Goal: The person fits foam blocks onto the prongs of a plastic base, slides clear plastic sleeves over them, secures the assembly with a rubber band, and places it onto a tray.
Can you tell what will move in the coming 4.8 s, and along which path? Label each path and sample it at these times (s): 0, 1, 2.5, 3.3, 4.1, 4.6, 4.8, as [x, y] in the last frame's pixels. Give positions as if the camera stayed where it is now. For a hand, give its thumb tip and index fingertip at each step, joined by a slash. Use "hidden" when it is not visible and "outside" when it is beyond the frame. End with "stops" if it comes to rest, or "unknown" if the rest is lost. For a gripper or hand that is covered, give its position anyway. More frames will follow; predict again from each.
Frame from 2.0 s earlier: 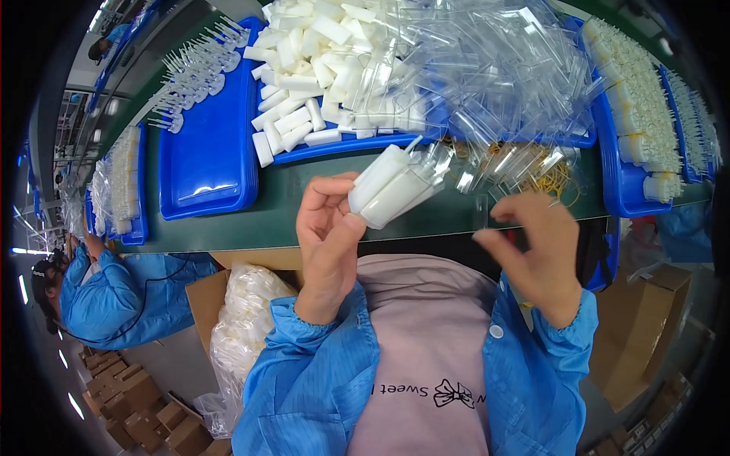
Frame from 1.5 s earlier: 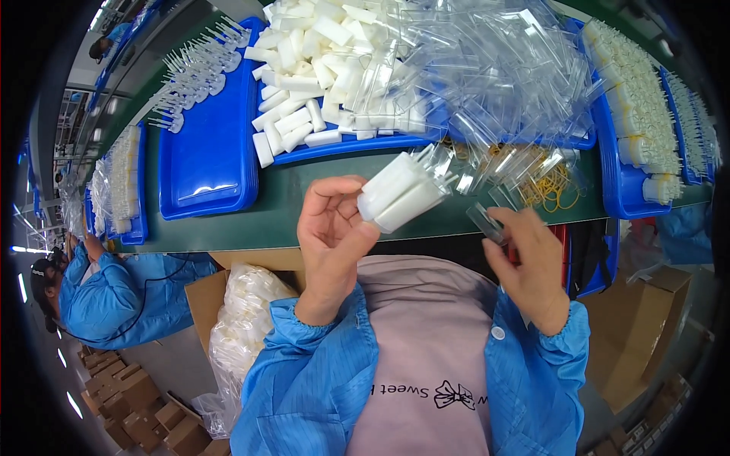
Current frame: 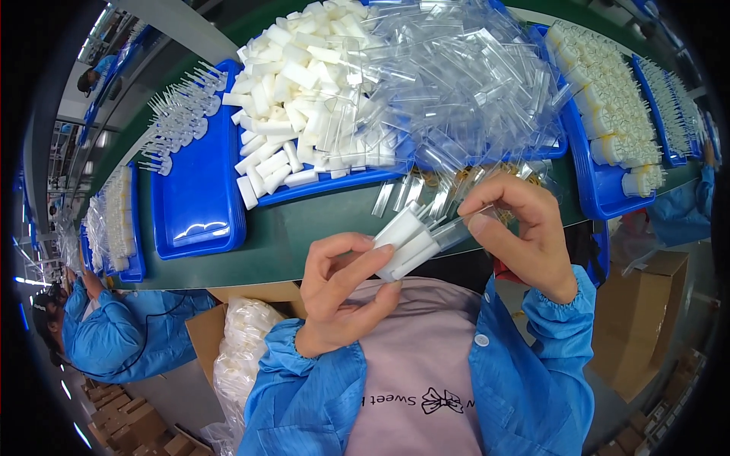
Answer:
pronged base with foam blocks and sleeves: [404, 243] [417, 253] [422, 244] [418, 243] [399, 235] [392, 237] [377, 234]
clear plastic sleeve: [461, 230] [458, 236] [457, 229] [455, 229] [436, 236] [416, 248] [396, 250]
left hand: [392, 279]/[388, 249] [405, 287]/[414, 252] [401, 275]/[416, 242] [395, 271]/[368, 218] [367, 259]/[366, 219] [366, 264]/[366, 226] [351, 265]/[355, 226]
right hand: [475, 223]/[469, 210] [473, 230]/[463, 216] [467, 220]/[458, 214] [468, 222]/[458, 213] [460, 220]/[464, 209] [436, 237]/[446, 227] [421, 237]/[428, 227]

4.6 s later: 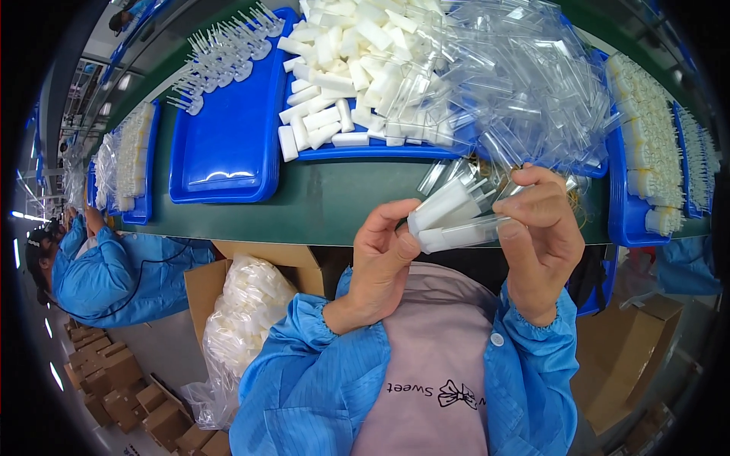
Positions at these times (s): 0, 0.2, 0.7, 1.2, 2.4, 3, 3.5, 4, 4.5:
pronged base with foam blocks and sleeves: [447, 217] [434, 211] [415, 207] [380, 190] [400, 212] [412, 212] [430, 226] [435, 223] [438, 225]
clear plastic sleeve: [473, 231] [454, 230] [420, 230] [385, 204] hidden hidden hidden hidden hidden
clear plastic sleeve: hidden hidden hidden hidden [453, 177] [463, 183] [477, 201] [484, 208] [487, 215]
right hand: [494, 224]/[507, 216] [481, 221]/[492, 212] [443, 219]/[453, 212] [437, 193]/[433, 168] [459, 177]/[463, 145] [456, 194]/[467, 158] [467, 213]/[486, 166] [473, 227]/[493, 178] [484, 228]/[499, 186]

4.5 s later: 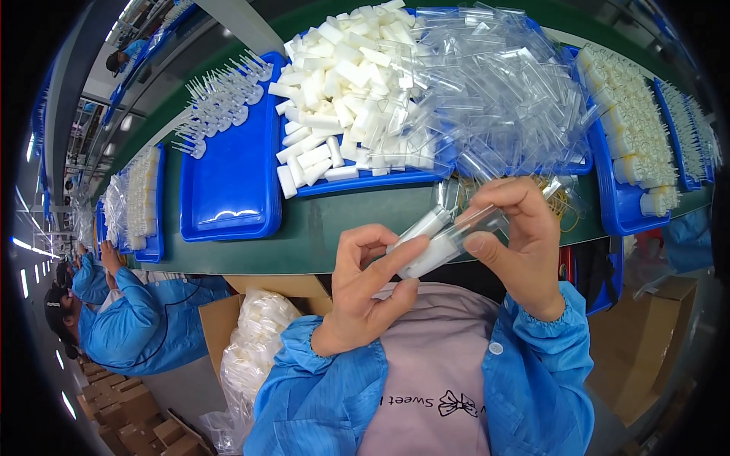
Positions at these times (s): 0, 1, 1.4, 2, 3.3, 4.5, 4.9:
pronged base with foam blocks and sleeves: [427, 244] [426, 252] [428, 249] [428, 256] [430, 289] [351, 242] [360, 253]
clear plastic sleeve: [468, 229] [464, 230] [466, 228] [462, 235] [434, 259] hidden hidden
left hand: [409, 279]/[419, 239] [411, 283]/[421, 246] [413, 282]/[424, 246] [420, 301]/[404, 211] [407, 261]/[465, 257] [364, 246]/[370, 210] [374, 265]/[373, 237]
right hand: [466, 241]/[477, 200] [463, 243]/[469, 207] [471, 234]/[474, 205] [463, 241]/[470, 207] [441, 319]/[428, 214] [482, 245]/[482, 227] [561, 237]/[566, 231]

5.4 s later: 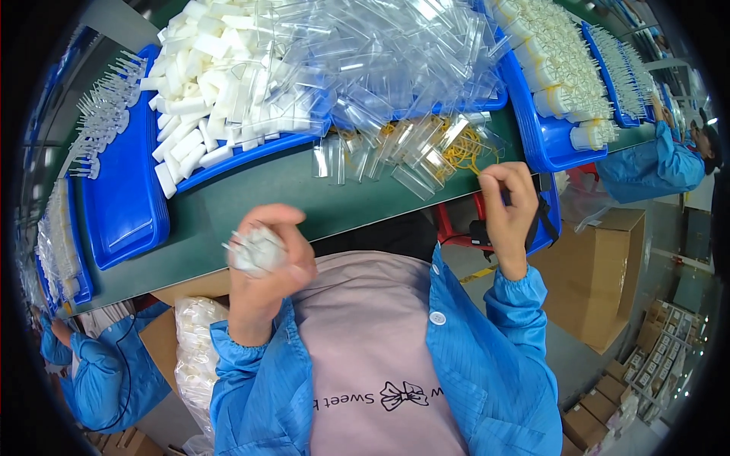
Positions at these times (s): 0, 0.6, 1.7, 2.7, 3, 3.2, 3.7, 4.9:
pronged base with foam blocks and sleeves: [258, 251] [380, 282] [360, 273] [581, 136] stops
yellow rubber band: [476, 169] [448, 233] hidden hidden hidden hidden hidden hidden
left hand: [308, 272]/[293, 210] [393, 293]/[393, 270] [378, 318]/[336, 178] [96, 268]/[106, 196] [103, 258]/[116, 194] [102, 253]/[119, 195] [110, 247]/[135, 207] [109, 227]/[124, 215]
right hand: [484, 179]/[485, 177] [453, 220]/[441, 237] [368, 299]/[356, 263] [579, 139]/[613, 124] [579, 138]/[614, 125] [579, 140]/[609, 126] [577, 143]/[591, 127] [591, 151]/[599, 122]

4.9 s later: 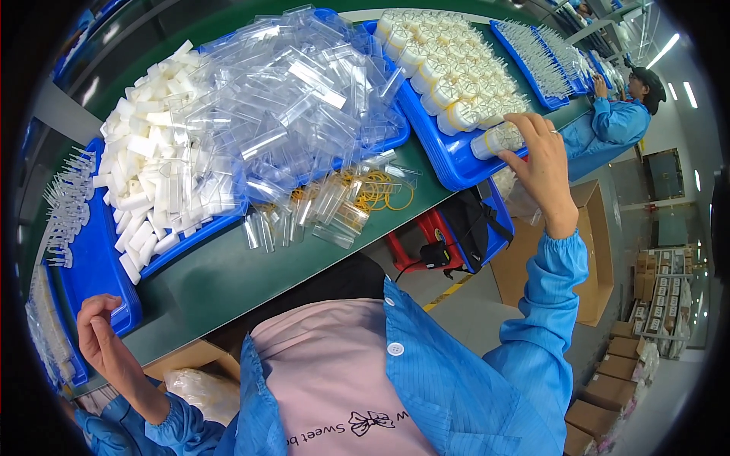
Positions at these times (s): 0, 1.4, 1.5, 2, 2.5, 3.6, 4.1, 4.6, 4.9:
translucent plastic base with prongs: [62, 260] hidden hidden [65, 225] [69, 258] [170, 351] [204, 336] [200, 336] [195, 329]
white foam block: hidden hidden hidden hidden hidden [204, 227] [241, 276] [242, 332] [229, 308]
left hand: [94, 314]/[104, 303] [74, 258]/[70, 247] [75, 255]/[67, 242] [77, 227]/[68, 228] [67, 265]/[68, 263] [210, 365]/[198, 355] [236, 359]/[232, 343] [242, 349]/[225, 319] [235, 347]/[219, 330]
right hand: [508, 152]/[507, 121] [506, 158]/[503, 124] [468, 175]/[466, 137] [266, 301]/[251, 298] [178, 228]/[165, 232] [203, 220]/[192, 222] [240, 256]/[236, 266] [252, 315]/[245, 310] [218, 278]/[192, 265]

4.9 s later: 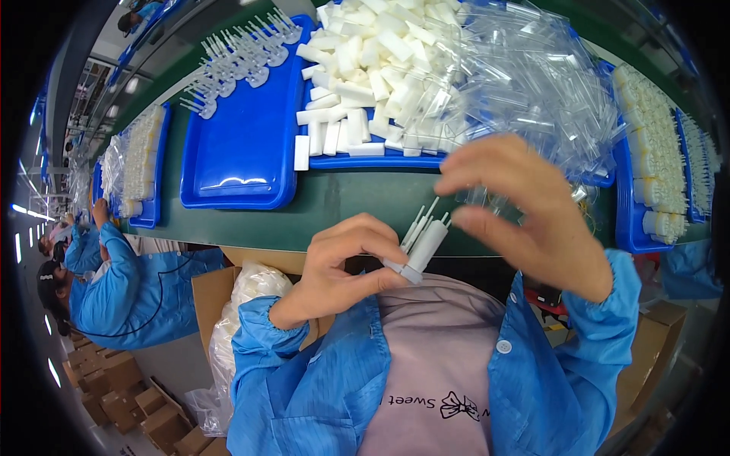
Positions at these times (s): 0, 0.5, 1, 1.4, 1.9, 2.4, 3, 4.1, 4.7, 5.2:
translucent plastic base with prongs: [415, 253] [344, 229] [343, 195] [343, 202] [347, 201] [337, 191] [329, 196] [352, 212] [367, 225] [363, 226]
white foam block: [428, 245] [351, 219] [355, 185] [358, 195] [365, 204] [355, 186] [350, 190] [371, 208] [389, 223] [382, 218]
white foam block: hidden hidden [354, 103] [360, 141] [350, 192] [340, 176] [334, 179] [360, 200] [375, 220] [371, 216]
white foam block: hidden hidden hidden hidden hidden hidden hidden [347, 141] [382, 175] [372, 156]
left hand: [403, 285]/[406, 261] [337, 257]/[327, 235] [332, 218]/[329, 203] [334, 224]/[331, 208] [340, 221]/[305, 179] [316, 209]/[310, 186] [321, 231]/[291, 179] [347, 240]/[340, 221] [364, 258]/[366, 239] [362, 256]/[362, 241]
right hand: [466, 216]/[453, 188] [374, 113]/[361, 107] [352, 85]/[350, 87] [355, 111]/[356, 114] [352, 179]/[362, 178] [391, 115]/[382, 109] [358, 114]/[343, 111] [366, 139]/[352, 129] [372, 146]/[358, 139] [378, 124]/[361, 116]

